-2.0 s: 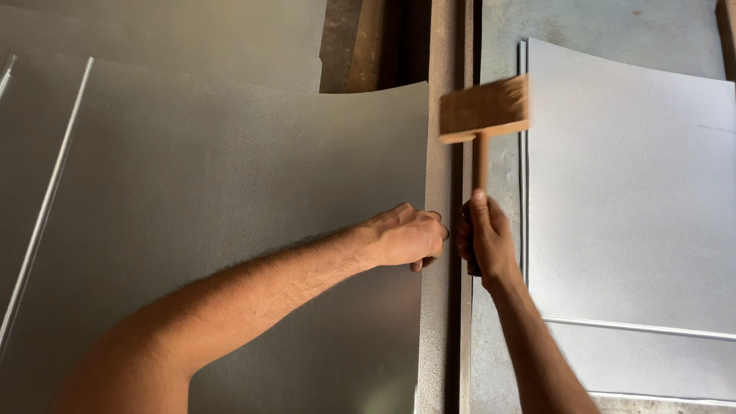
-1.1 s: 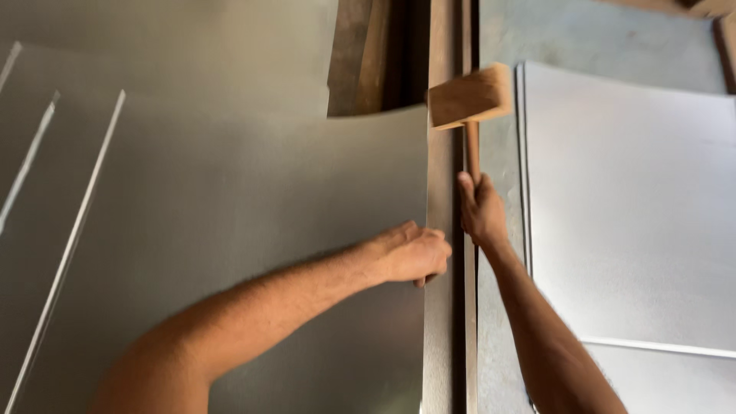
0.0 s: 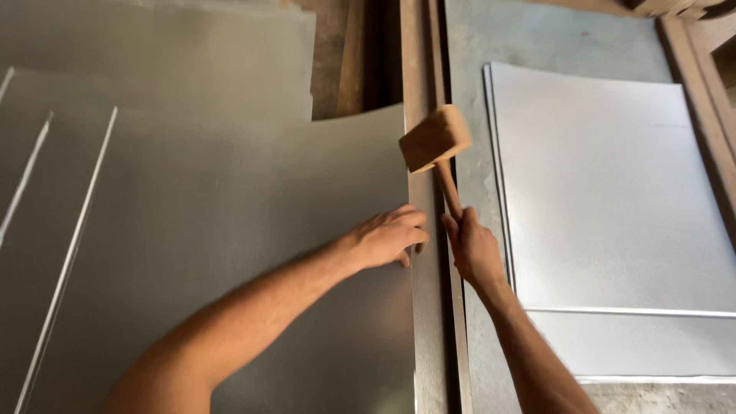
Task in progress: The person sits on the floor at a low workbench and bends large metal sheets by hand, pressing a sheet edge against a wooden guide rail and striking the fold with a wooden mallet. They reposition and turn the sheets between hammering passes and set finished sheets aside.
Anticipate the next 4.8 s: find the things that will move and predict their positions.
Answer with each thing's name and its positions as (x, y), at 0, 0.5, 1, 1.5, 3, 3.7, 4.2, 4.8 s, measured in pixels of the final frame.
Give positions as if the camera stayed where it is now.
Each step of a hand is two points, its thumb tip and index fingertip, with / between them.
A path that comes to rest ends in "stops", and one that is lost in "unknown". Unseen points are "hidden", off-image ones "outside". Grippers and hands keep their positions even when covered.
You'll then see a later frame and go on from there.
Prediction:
wooden mallet: (437, 146) (441, 218) (445, 293) (451, 236) (506, 228) (462, 172) (446, 152) (465, 165)
large grey metal sheet: (241, 253) (240, 258) (244, 257) (240, 257) (221, 271) (237, 278) (230, 278) (226, 269)
left hand: (406, 262)/(413, 245) (398, 278)/(382, 192) (395, 284)/(390, 194) (395, 284)/(384, 195) (414, 267)/(382, 203) (419, 271)/(391, 206) (414, 271)/(388, 207) (414, 268)/(387, 203)
right hand: (451, 216)/(464, 230) (462, 297)/(472, 307) (469, 374)/(477, 384) (448, 310)/(446, 320) (471, 280)/(457, 301) (465, 219)/(456, 249) (456, 192)/(447, 226) (438, 213)/(439, 239)

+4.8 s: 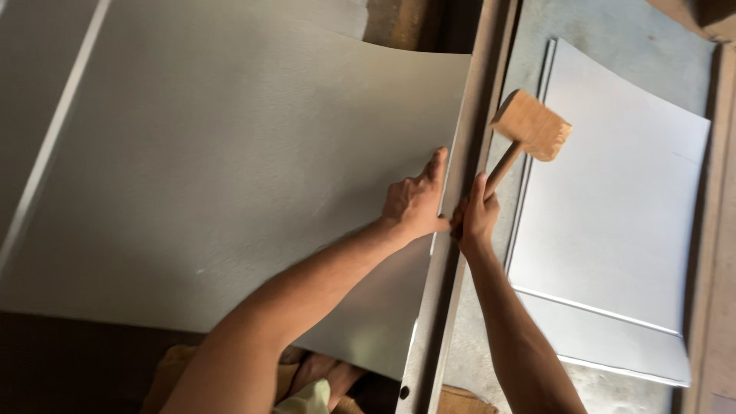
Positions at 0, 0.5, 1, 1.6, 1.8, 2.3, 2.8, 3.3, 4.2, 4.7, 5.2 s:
wooden mallet: (528, 131) (545, 232) (458, 300) (521, 289) (501, 252) (523, 211) (493, 172) (491, 204) (530, 313) (539, 320) (514, 349)
large grey metal sheet: (241, 173) (257, 166) (249, 176) (246, 180) (247, 175) (241, 177) (233, 182) (233, 185) (228, 193) (225, 202) (225, 204)
left hand: (439, 222)/(434, 148) (412, 275)/(420, 192) (415, 278)/(431, 191) (415, 274)/(433, 193) (414, 277)/(428, 194) (419, 286)/(426, 192) (420, 288)/(429, 191) (421, 285)/(428, 193) (422, 281)/(428, 191) (419, 284)/(448, 197) (415, 289)/(448, 215)
right hand: (480, 174)/(469, 199) (490, 294)/(477, 304) (451, 376)/(447, 387) (471, 339)/(453, 348) (473, 310)/(453, 324) (502, 257)/(473, 274) (496, 218)/(471, 246) (493, 260)/(465, 282) (478, 350)/(451, 363) (487, 359)/(460, 370) (472, 406)/outside

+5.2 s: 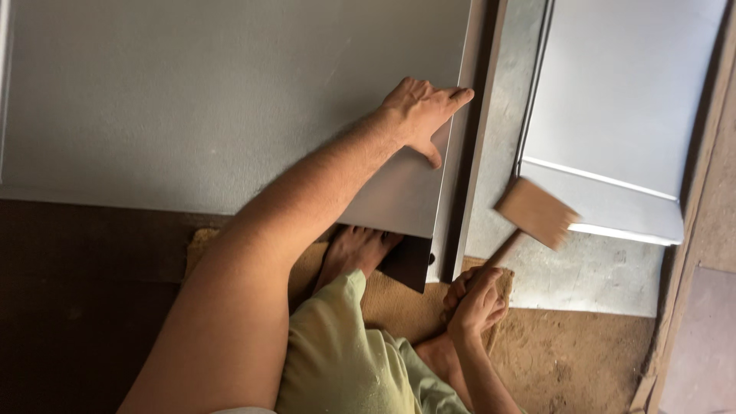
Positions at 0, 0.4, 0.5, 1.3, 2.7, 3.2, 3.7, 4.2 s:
wooden mallet: (532, 219) (504, 236) (518, 220) (498, 200) stops
large grey metal sheet: (224, 86) (231, 94) (230, 81) (260, 42) outside (331, 7) (349, 1) outside
left hand: (434, 170)/(467, 86) (430, 181)/(466, 89) (431, 180)/(465, 88) (308, 214)/(319, 220) (144, 59)/(105, 64) (125, 53)/(65, 52) (450, 133)/(501, 96) (424, 116)/(446, 92)
right hand: (493, 272)/(467, 285) (470, 281)/(452, 295) (484, 273)/(461, 289) (421, 177)/(433, 195) (518, 140)/(523, 130) (445, 258)/(457, 237) (437, 243)/(442, 223) (421, 232)/(424, 214)

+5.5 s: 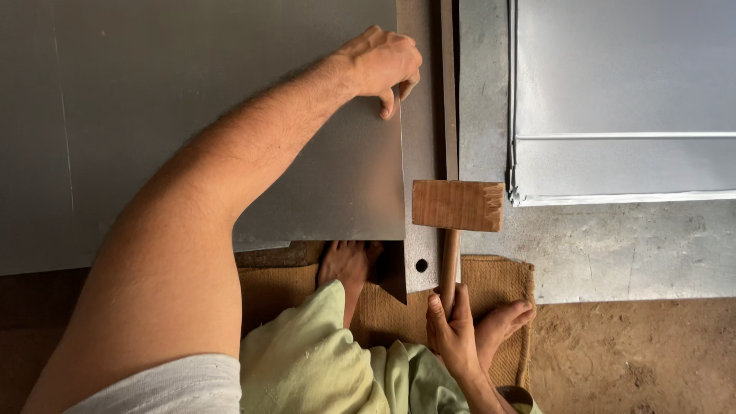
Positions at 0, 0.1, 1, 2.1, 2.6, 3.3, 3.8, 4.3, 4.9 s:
wooden mallet: (457, 213) (448, 219) (465, 194) (478, 214) outside outside (431, 1) outside (563, 42)
large grey metal sheet: (224, 75) (226, 74) (230, 39) (231, 31) (223, 33) (218, 33) (221, 29) (224, 27) (225, 36)
left hand: (387, 118)/(396, 94) (386, 117)/(395, 94) (380, 116)/(393, 94) (388, 102)/(413, 69) (400, 88)/(378, 48) (392, 88)/(375, 49) (393, 95)/(375, 53) (400, 95)/(380, 55) (382, 160)/(373, 62)
right hand: (435, 297)/(437, 298) (437, 304)/(433, 301) (457, 286)/(462, 287) (465, 267)/(475, 258) (444, 71)/(440, 100) (469, 100)/(459, 123) (438, 97)/(448, 115) (443, 92)/(449, 114) (466, 134)/(465, 148)

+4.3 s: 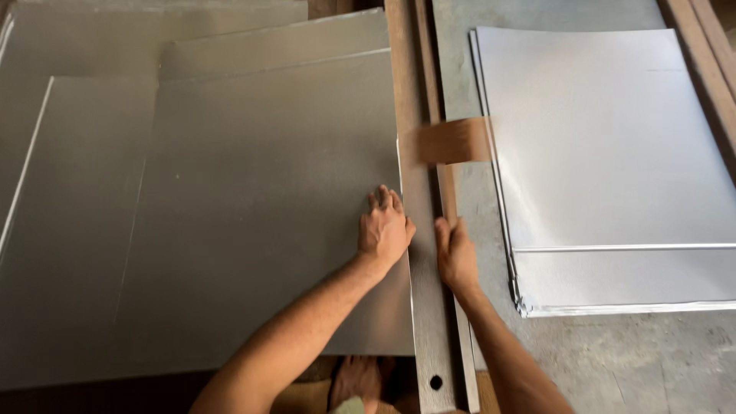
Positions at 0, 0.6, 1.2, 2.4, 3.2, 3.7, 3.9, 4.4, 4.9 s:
wooden mallet: (453, 147) (532, 178) (444, 262) (501, 224) (473, 196) (489, 210) (509, 239) (526, 242) (537, 282)
large grey metal sheet: (270, 178) (271, 184) (274, 176) (272, 194) (258, 208) (256, 216) (258, 218) stops
left hand: (405, 219)/(388, 190) (394, 273)/(382, 195) (392, 274)/(387, 193) (392, 281)/(388, 201) (395, 276)/(388, 195) (397, 278)/(391, 197) (398, 278)/(392, 197) (399, 278)/(394, 196) (398, 276)/(408, 199)
right hand: (440, 217)/(448, 233) (463, 251)/(464, 262) (464, 345)/(471, 354) (453, 285)/(446, 300) (447, 249)/(443, 281) (455, 269)/(450, 300) (474, 292)/(455, 318) (482, 299)/(464, 331) (492, 348)/(470, 376)

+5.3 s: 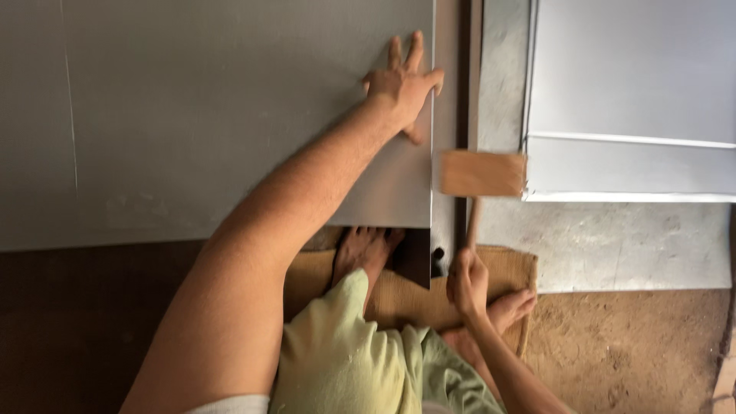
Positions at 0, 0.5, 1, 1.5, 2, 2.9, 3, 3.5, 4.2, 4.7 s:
wooden mallet: (483, 181) (496, 215) (524, 90) (485, 38) (454, 115) outside outside (505, 21) stops
large grey metal sheet: (247, 69) (246, 90) (250, 46) (259, 13) (254, 84) (251, 55) (240, 70) (245, 87) (231, 87) (277, 56)
left hand: (414, 144)/(429, 85) (413, 146)/(433, 77) (413, 147)/(414, 50) (333, 224)/(351, 199) (325, 270)/(325, 240) outside outside (381, 161)/(371, 143) (378, 148)/(391, 137) (432, 133)/(440, 121)
right hand: (491, 246)/(464, 272) (475, 277)/(461, 296) (468, 165)/(460, 191) (419, 125)/(436, 138) (409, 203)/(426, 210) (459, 3)/(459, 31) (461, 11)/(459, 39) (483, 94)/(495, 94) (377, 197)/(394, 171) (439, 187)/(446, 164)

